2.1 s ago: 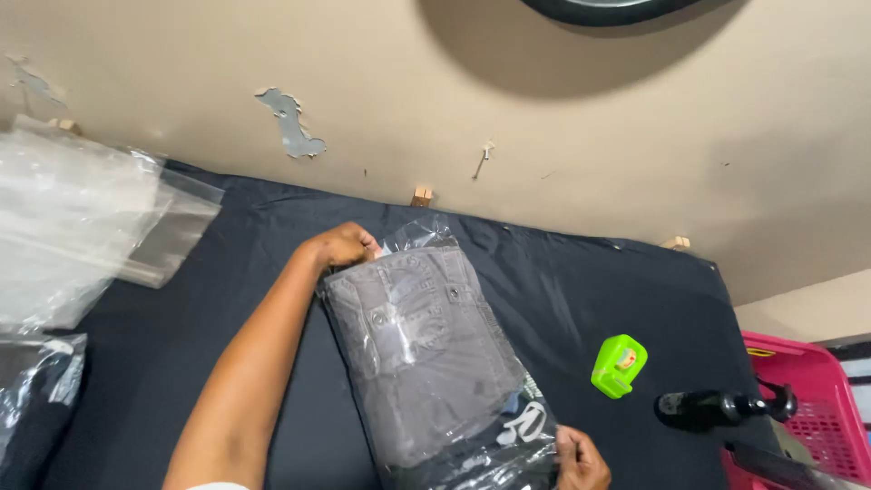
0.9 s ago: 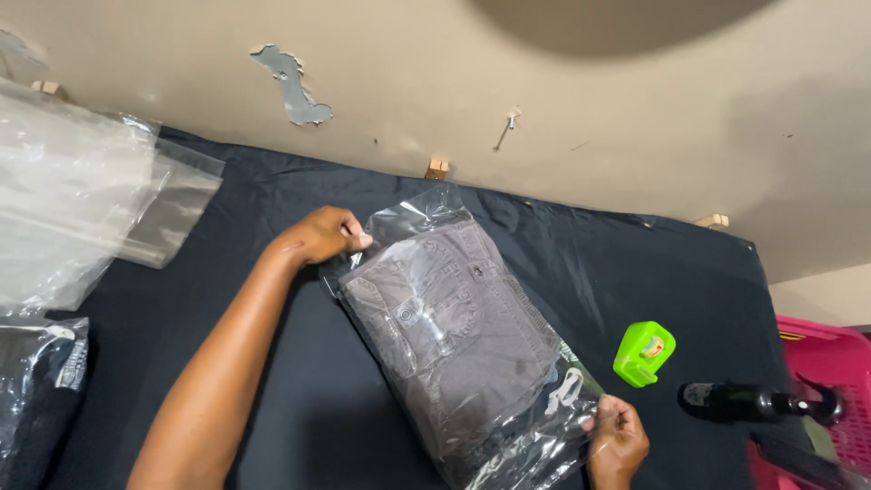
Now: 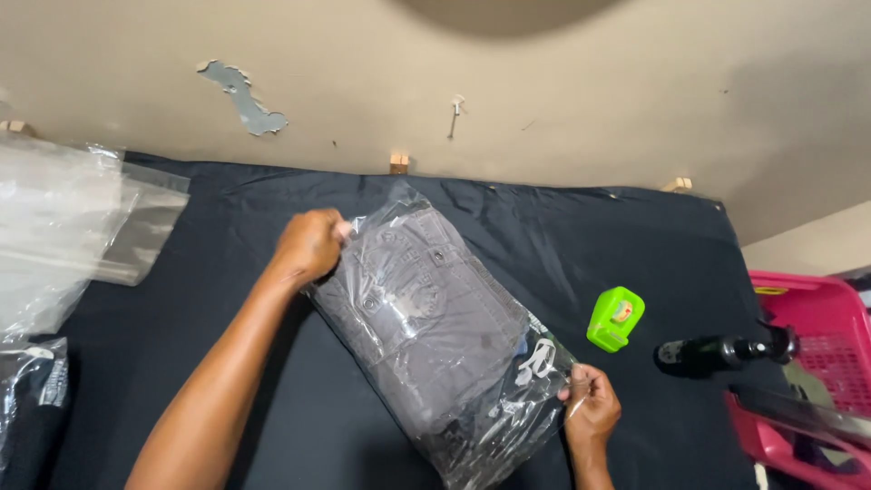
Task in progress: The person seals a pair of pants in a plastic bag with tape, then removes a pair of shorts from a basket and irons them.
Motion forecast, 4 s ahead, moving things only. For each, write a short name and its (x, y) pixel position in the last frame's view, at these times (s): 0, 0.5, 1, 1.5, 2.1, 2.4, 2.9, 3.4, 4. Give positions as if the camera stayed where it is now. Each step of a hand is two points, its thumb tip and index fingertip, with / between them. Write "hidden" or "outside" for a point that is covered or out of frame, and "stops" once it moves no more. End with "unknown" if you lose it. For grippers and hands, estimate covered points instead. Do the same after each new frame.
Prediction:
clear plastic bag with folded gray pants: (433, 331) (416, 324) (407, 314) (407, 327) (401, 299) (424, 296) (396, 290) stops
left hand: (349, 228)/(342, 234) (332, 174)/(340, 222) (351, 196)/(357, 216) (320, 177)/(324, 172) (293, 173)/(288, 182) (333, 162)/(331, 149) (590, 278)/(597, 255) (587, 303)/(602, 266) (591, 296)/(603, 265)
right hand: (576, 367)/(572, 369) (569, 370)/(568, 371) (566, 367)/(572, 359) (571, 373)/(570, 370) (571, 382)/(576, 382) (582, 404)/(586, 405) (580, 314)/(658, 315) (592, 322)/(612, 311) (614, 319)/(609, 314)

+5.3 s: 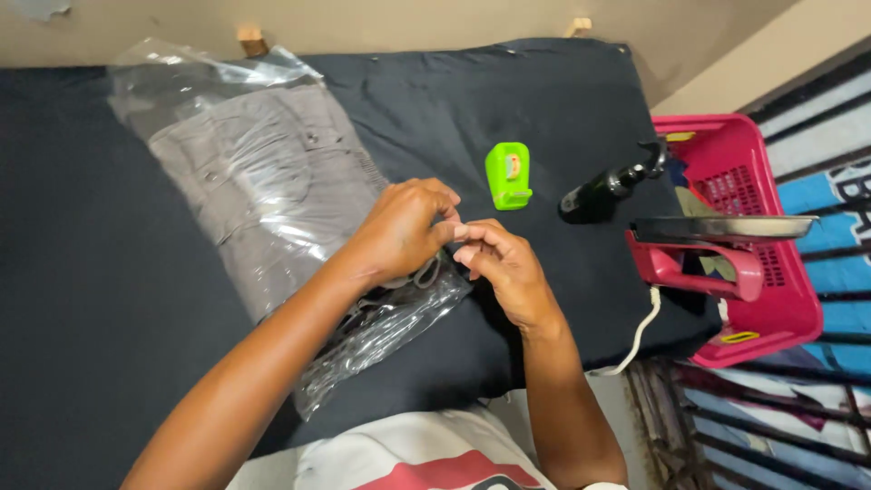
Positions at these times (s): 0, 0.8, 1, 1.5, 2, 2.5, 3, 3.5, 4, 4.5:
clear plastic bag with folded gray pants: (279, 211) (279, 211) (279, 211) (284, 223) (275, 227) (274, 225) (276, 228) (277, 225) (268, 231) (265, 232)
strip of clear tape: (457, 229) (360, 290) (363, 296) (378, 304) hidden hidden hidden hidden hidden hidden
left hand: (462, 230)/(452, 229) (355, 294)/(359, 291) (346, 308)/(348, 291) (352, 364)/(353, 330) (355, 364)/(355, 355) (364, 372)/(362, 349) (361, 354)/(362, 356) (361, 352)/(362, 355) (366, 355)/(366, 358) (365, 348)/(366, 354)
right hand: (463, 254)/(451, 237) (373, 305)/(363, 286) (377, 296)/(377, 295) (401, 317)/(394, 308) (397, 364)/(397, 351) (407, 353)/(412, 345) (382, 364)/(389, 351) (372, 350)/(376, 341) (379, 346)/(379, 347) (382, 347)/(368, 331)

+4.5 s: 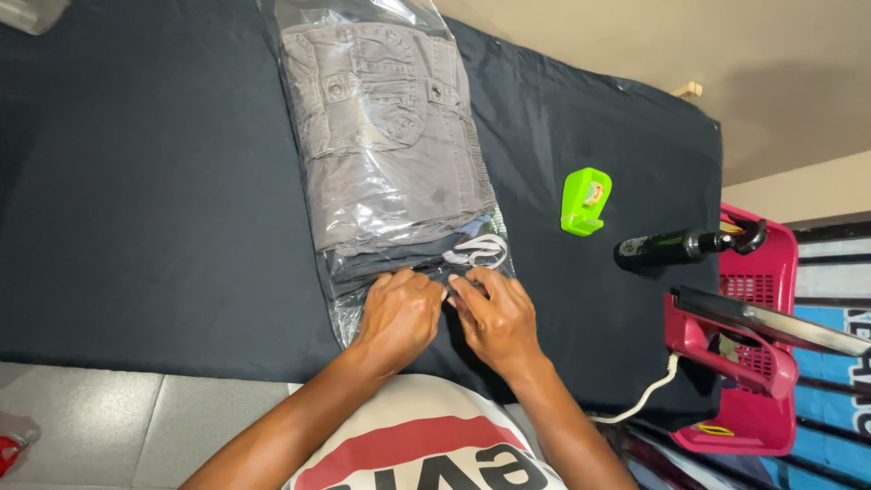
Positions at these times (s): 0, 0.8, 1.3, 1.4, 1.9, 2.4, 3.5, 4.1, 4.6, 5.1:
clear plastic bag with folded gray pants: (392, 154) (399, 152) (396, 153) (395, 152) (406, 140) (407, 153) (400, 150) (384, 159) (399, 156) (399, 156)
left hand: (438, 297)/(433, 303) (424, 326)/(426, 320) (405, 273)/(431, 206) (394, 267)/(431, 207) (381, 262)/(436, 213) (350, 300)/(370, 247) (284, 273)/(289, 273) (254, 241)/(259, 248) (402, 172)/(393, 150) (566, 218)/(575, 185)
right hand: (455, 302)/(453, 281) (456, 318)/(455, 310) (458, 293)/(458, 288) (452, 282)/(456, 277) (450, 253)/(448, 245) (526, 233)/(538, 220) (499, 283)/(498, 283) (508, 276)/(502, 278) (609, 267)/(620, 258) (560, 244)/(623, 231)

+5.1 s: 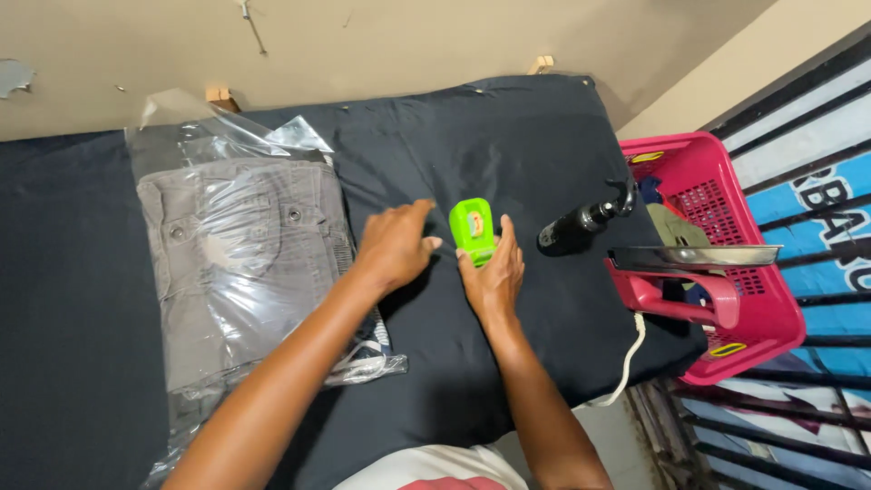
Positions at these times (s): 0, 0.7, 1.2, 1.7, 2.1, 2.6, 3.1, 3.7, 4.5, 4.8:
strip of clear tape: hidden hidden (482, 261) (471, 295) (420, 295) (368, 330) (421, 321) (388, 367) (382, 324) (375, 312)
left hand: (435, 242)/(429, 204) (459, 250)/(460, 199) (457, 251)/(458, 199) (456, 249)/(445, 219) (416, 294)/(410, 290) (359, 338)/(355, 333) (372, 355)/(374, 302) (371, 355)/(391, 300) (332, 361)/(339, 313) (321, 358)/(329, 319)
right hand: (461, 254)/(510, 215) (474, 247)/(474, 253) (488, 263)/(483, 269) (482, 301)/(473, 297) (427, 303)/(419, 299) (389, 359)/(377, 316) (427, 326)/(430, 326) (395, 379)/(404, 367) (386, 324)/(387, 318) (379, 316)/(378, 302)

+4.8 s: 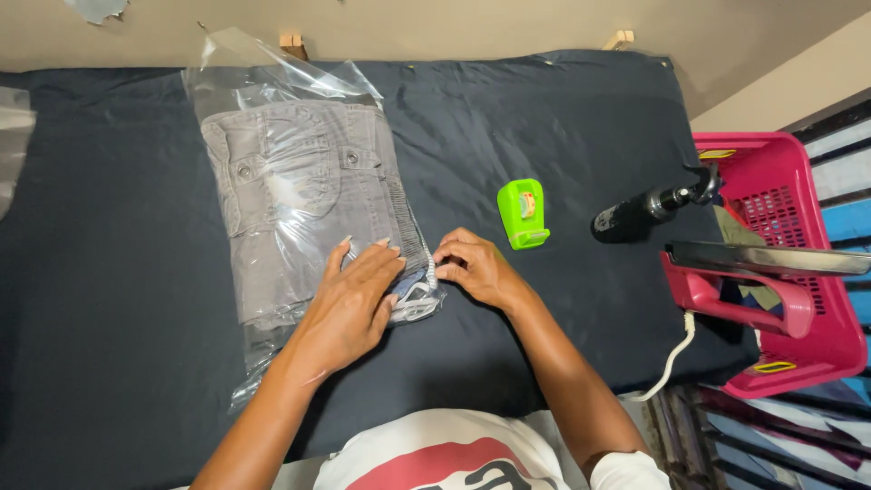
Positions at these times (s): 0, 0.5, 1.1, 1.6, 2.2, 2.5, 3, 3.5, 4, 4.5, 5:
clear plastic bag with folded gray pants: (313, 215) (308, 214) (296, 209) stops
strip of clear tape: hidden hidden hidden hidden hidden hidden (526, 248) (503, 293) (378, 345) (338, 394) (263, 417)
left hand: (389, 299)/(399, 264) (384, 290)/(392, 264) (455, 293)/(461, 269) (518, 265)/(509, 193) (520, 254)/(509, 185) (519, 253)/(508, 187) (518, 251)/(509, 187) (503, 301)/(487, 248) (381, 355)/(382, 356) (341, 408)/(340, 408) (276, 416)/(260, 409)
right hand: (437, 273)/(437, 260) (447, 247)/(452, 247) (576, 334)/(572, 318) (548, 223)/(549, 219) (529, 222)/(526, 227) (543, 231)/(538, 236) (530, 246)/(527, 256) (515, 287)/(500, 265) (408, 373)/(375, 346) (341, 400)/(331, 387) (316, 343)/(307, 332)

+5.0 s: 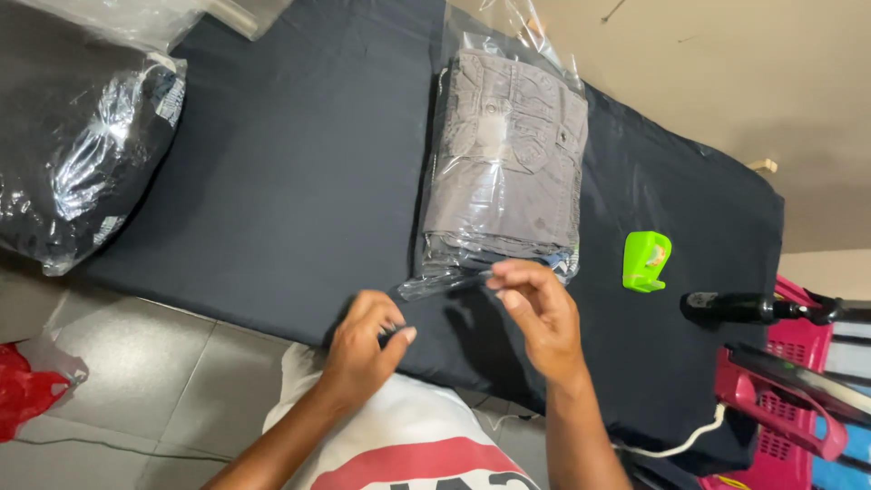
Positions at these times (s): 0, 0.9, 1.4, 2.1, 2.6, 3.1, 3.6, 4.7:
clear plastic bag with folded gray pants: (506, 166) (500, 164) (507, 166) (508, 171) (510, 171) (511, 172) (514, 173) (499, 192)
strip of clear tape: (397, 328) (411, 280) (422, 267) (418, 250) hidden hidden hidden hidden
left hand: (408, 333)/(399, 320) (403, 294)/(403, 294) (418, 266)/(413, 264) (413, 258)/(407, 235) (415, 256)/(410, 238) (416, 261)/(408, 237) (408, 262)/(406, 240) (479, 161)/(447, 133)
right hand: (506, 296)/(505, 283) (438, 305)/(453, 230) (438, 267)/(435, 211) (434, 243)/(425, 236) (410, 257)/(416, 246) (411, 249)/(423, 236) (408, 234)/(419, 222) (526, 271)/(523, 280)

